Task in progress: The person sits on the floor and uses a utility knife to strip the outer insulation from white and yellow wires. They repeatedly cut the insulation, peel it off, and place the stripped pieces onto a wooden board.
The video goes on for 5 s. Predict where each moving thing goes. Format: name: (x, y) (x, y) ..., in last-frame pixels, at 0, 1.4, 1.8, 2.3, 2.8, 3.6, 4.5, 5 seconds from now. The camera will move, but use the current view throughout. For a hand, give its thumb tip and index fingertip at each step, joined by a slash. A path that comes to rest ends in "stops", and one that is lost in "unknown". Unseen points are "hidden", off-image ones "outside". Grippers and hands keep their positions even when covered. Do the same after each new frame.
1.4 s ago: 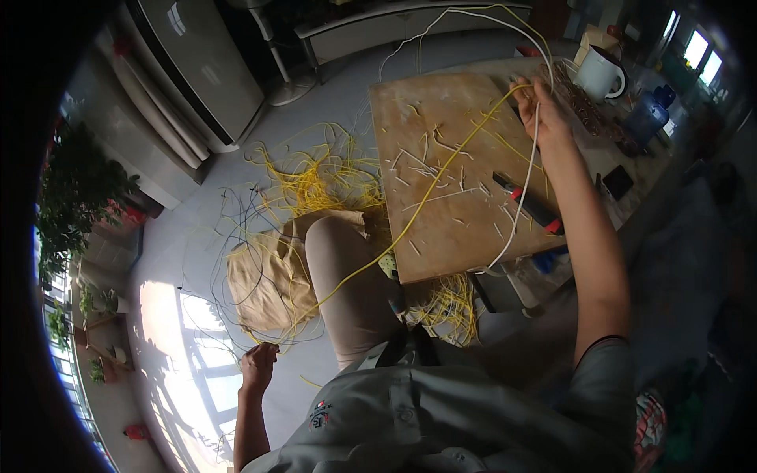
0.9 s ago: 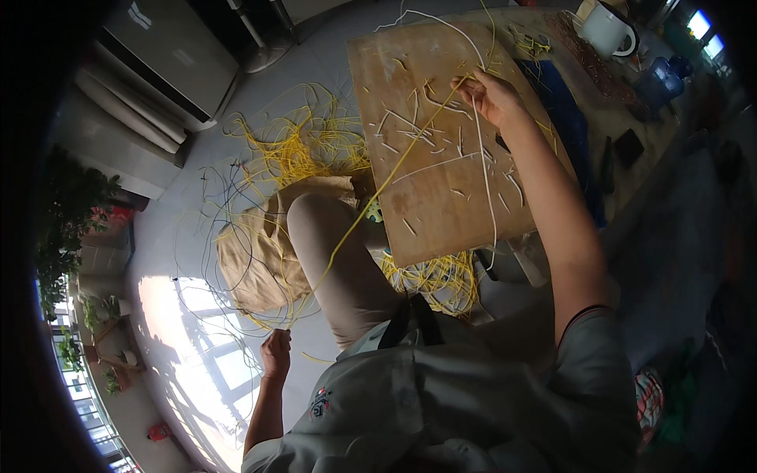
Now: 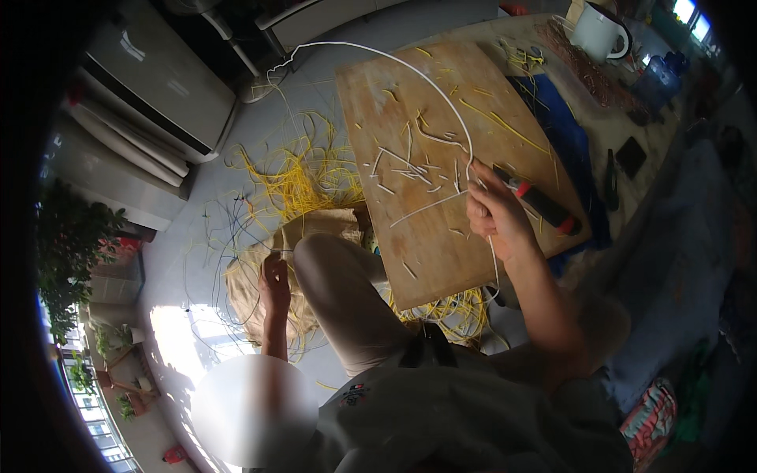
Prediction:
white wire: (444, 97) (399, 189) (430, 209) (403, 194) (359, 217) (350, 234) (429, 292) (434, 288)
left hand: (284, 264)/(280, 258) (333, 126)/(377, 134) (352, 111)/(385, 121) (300, 114)/(337, 117) (225, 126)/(243, 120) (291, 244)/(293, 226) (382, 335)/(390, 322) (374, 336)/(385, 323)
right hand: (471, 185)/(464, 161) (466, 253)/(459, 244) (467, 270)/(451, 256) (456, 254)/(449, 237) (452, 283)/(439, 267) (403, 233)/(395, 222) (485, 253)/(508, 240) (507, 230)/(511, 225)

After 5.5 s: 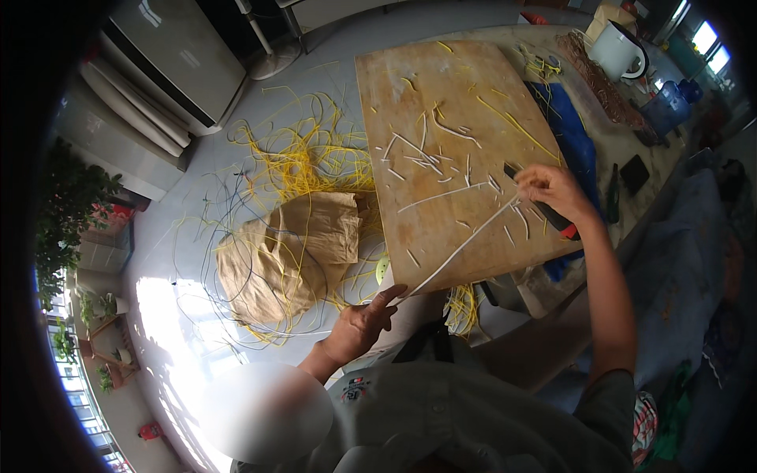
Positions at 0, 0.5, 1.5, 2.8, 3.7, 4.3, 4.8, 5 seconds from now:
white wire: (440, 270) (449, 248) (484, 234) (492, 251) (492, 254) (485, 255) stops
red and black utility knife: (546, 208) (546, 199) (499, 266) (507, 279) stops
left hand: (390, 315)/(403, 291) (412, 295)/(431, 266) (448, 294)/(466, 267) (454, 296)/(477, 275) (465, 294)/(475, 293) (473, 283)/(477, 296) stops
right hand: (523, 192)/(526, 184) (547, 218)/(553, 193) (510, 290)/(507, 266) (508, 297)/(504, 275) (498, 286)/(503, 275) (500, 293)/(499, 281) (497, 291)/(497, 282) (495, 289)/(497, 282)

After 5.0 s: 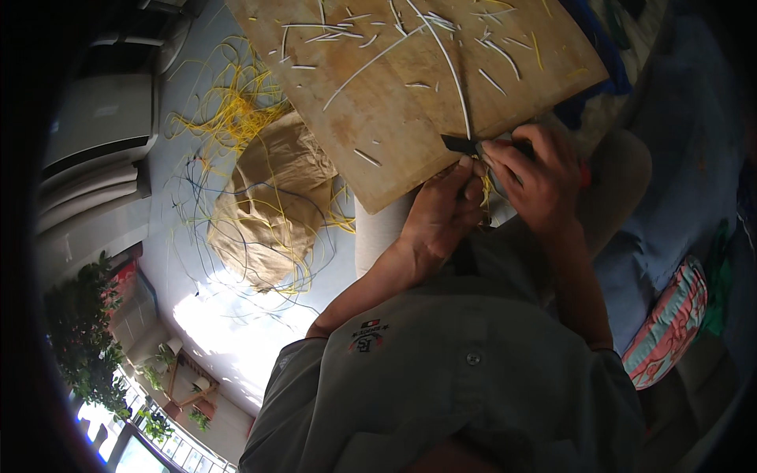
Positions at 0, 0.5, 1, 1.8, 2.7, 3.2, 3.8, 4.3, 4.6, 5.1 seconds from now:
white wire: (467, 121) (470, 135) (468, 119) (468, 115) (464, 121) (462, 125) (458, 118) (457, 113) (456, 107) (459, 105)
red and black utility knife: (504, 154) (501, 118) (493, 67) (481, 44) (491, 57) (485, 49) (454, 0) outside outside outside
left hand: (465, 157)/(476, 172) (466, 158)/(474, 173) (467, 155)/(477, 173) (470, 172)/(475, 187) unknown
right hand: (497, 158)/(496, 148) (494, 122)/(492, 113) (478, 76)/(476, 66) (475, 56)/(471, 46) (477, 68)/(474, 58) (467, 59)/(466, 51) (440, 12)/(439, 4) outside outside outside

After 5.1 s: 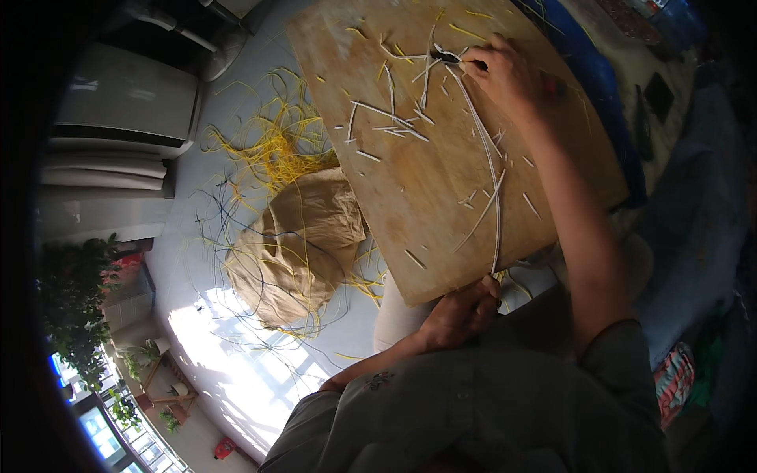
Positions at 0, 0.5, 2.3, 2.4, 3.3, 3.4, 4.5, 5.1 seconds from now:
white wire: (498, 219) (499, 217) (497, 207) (497, 206) (449, 251) (419, 267) (412, 253) (417, 273)
red and black utility knife: (491, 69) (507, 88) (482, 48) (487, 46) (536, 78) stops
left hand: (489, 276)/(491, 295) (490, 277)/(494, 294) (488, 279)/(491, 295) (488, 279)/(490, 295) (405, 312)/(415, 324) (381, 328)/(393, 328) (391, 279)/(409, 284) (401, 294)/(416, 295)
right hand: (468, 65)/(472, 62) (484, 87)/(485, 80) (457, 47)/(461, 42) (462, 47)/(467, 41) (501, 96)/(478, 100) (455, 141)/(438, 144) (429, 236)/(424, 233) (425, 249)/(423, 246)

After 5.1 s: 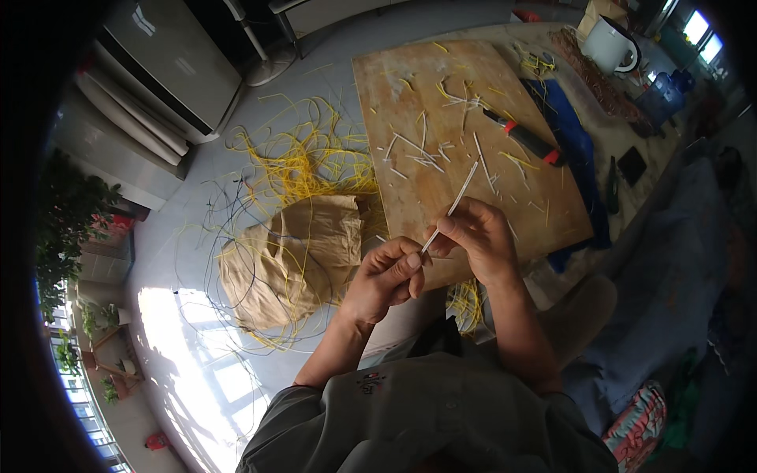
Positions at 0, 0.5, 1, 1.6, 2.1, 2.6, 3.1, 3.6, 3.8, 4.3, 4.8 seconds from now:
white wire: (431, 240) (430, 248) (413, 263) (377, 265) (321, 219) (354, 221) (384, 246) (419, 271) (445, 296) (468, 275) (494, 164)
left hand: (416, 253)/(424, 263) (415, 260)/(424, 269) (411, 255)/(412, 238) (363, 215)/(368, 220) (221, 88)/(237, 80) outside outside/(408, 5) (261, 271)/(281, 260) (272, 237)/(279, 233) (300, 165)/(309, 163) (298, 114)/(324, 101)
right hand: (441, 219)/(438, 222) (448, 228)/(443, 227) (427, 237)/(435, 237) (386, 234)/(394, 238) (413, 236)/(414, 252) (456, 232)/(466, 201) (420, 169)/(404, 172) (589, 187)/(557, 175) (661, 261)/(638, 241) (660, 331)/(655, 334) (675, 332)/(674, 312)

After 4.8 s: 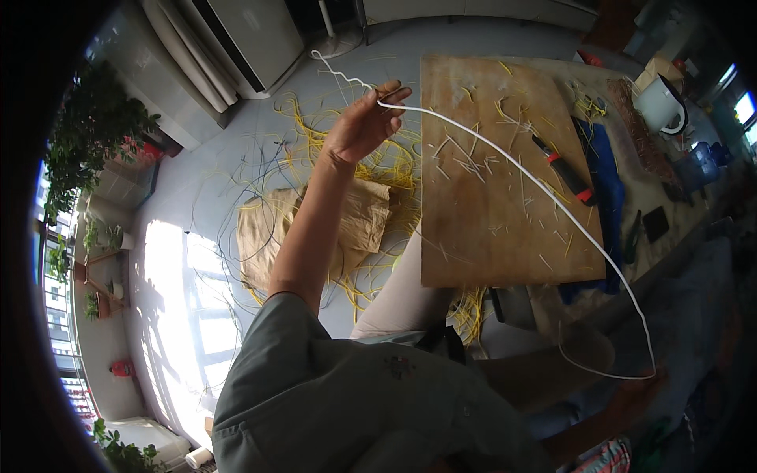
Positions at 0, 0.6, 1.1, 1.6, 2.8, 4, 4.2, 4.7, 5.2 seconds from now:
white wire: (538, 183) (536, 182) (534, 178) (511, 188) (513, 156) (520, 216) (517, 218) (567, 184) (506, 281)
left hand: (371, 90)/(397, 86) (397, 92)/(408, 89) (411, 93)/(425, 96) (401, 91)/(417, 94) (525, 198)/(522, 210) (385, 102)/(389, 105) (373, 197)/(377, 202) (366, 87)/(389, 103) (301, 105)/(307, 104)
right hand: (660, 389)/(664, 368) (645, 376)/(647, 363) (642, 382)/(642, 370) (623, 381)/(623, 372) (568, 308)/(558, 296) (667, 449)/(672, 437) (687, 417)/(690, 408) (674, 450)/(673, 446) (658, 465)/(659, 459)

